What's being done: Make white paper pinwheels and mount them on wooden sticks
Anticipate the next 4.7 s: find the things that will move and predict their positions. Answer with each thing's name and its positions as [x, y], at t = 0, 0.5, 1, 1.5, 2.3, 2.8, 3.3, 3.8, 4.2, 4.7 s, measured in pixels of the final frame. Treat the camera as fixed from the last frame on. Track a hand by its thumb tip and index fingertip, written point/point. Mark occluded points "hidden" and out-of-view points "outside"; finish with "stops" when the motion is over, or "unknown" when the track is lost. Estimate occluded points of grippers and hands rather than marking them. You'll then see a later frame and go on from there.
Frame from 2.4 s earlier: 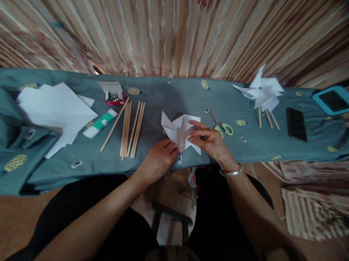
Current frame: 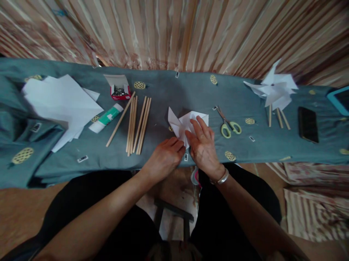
left hand: [181, 154]/[182, 153] [177, 144]/[177, 147] [166, 123]/[170, 125] [170, 120]/[175, 122] [183, 144]/[186, 138] [180, 149]/[185, 145] [156, 132]/[167, 125] [186, 158]/[186, 155] [188, 160]/[187, 153] [181, 151]/[181, 152]
right hand: [190, 139]/[182, 134] [187, 140]/[179, 134] [190, 142]/[181, 135] [189, 140]/[180, 135] [208, 126]/[199, 114] [209, 124]/[203, 113] [201, 131]/[202, 131] [208, 124]/[206, 118] [211, 132]/[210, 130] [214, 139]/[210, 135]

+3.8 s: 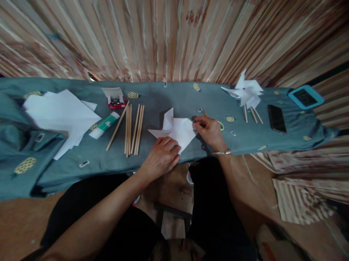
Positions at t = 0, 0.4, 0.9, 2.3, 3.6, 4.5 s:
left hand: [179, 154]/[179, 152] [181, 156]/[179, 151] [174, 149]/[174, 150] [182, 152]/[187, 145] [181, 152]/[184, 151] [181, 152]/[182, 150]
right hand: [195, 124]/[193, 120] [199, 131]/[198, 129] [202, 137]/[198, 133] [186, 134]/[184, 135] [182, 133]/[180, 133] [190, 141]/[177, 134]

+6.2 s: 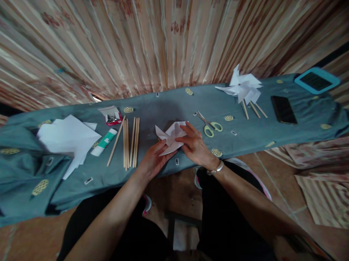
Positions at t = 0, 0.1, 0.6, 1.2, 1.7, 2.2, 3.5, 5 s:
white paper pinwheel: [171, 138] [171, 138] [166, 136] [163, 139] [162, 140] [164, 140] [176, 143] [173, 138]
left hand: [167, 141]/[171, 139] [166, 141]/[170, 139] [166, 139]/[168, 138] [170, 142]/[167, 140] [169, 142]/[166, 140] [169, 142]/[166, 139] [178, 147]/[173, 141] [174, 141]/[172, 137]
right hand: [184, 144]/[175, 141] [184, 145]/[174, 141] [180, 150]/[169, 139] [177, 157]/[164, 141] [176, 158]/[163, 141] [179, 148]/[181, 124] [176, 145]/[180, 134] [173, 143]/[177, 134]

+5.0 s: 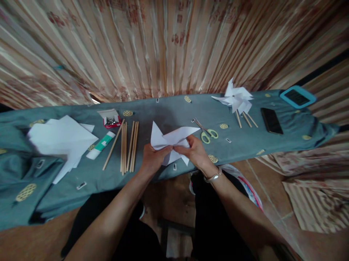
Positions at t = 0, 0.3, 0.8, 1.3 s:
white paper pinwheel: [172, 144] [171, 142] [169, 141] [159, 138]
left hand: [173, 147]/[171, 143] [171, 145]/[170, 141] [169, 144]/[168, 141] [158, 141]/[157, 138]
right hand: [173, 148]/[176, 139] [173, 145]/[175, 137] [168, 144]/[172, 136] [174, 131]/[173, 129]

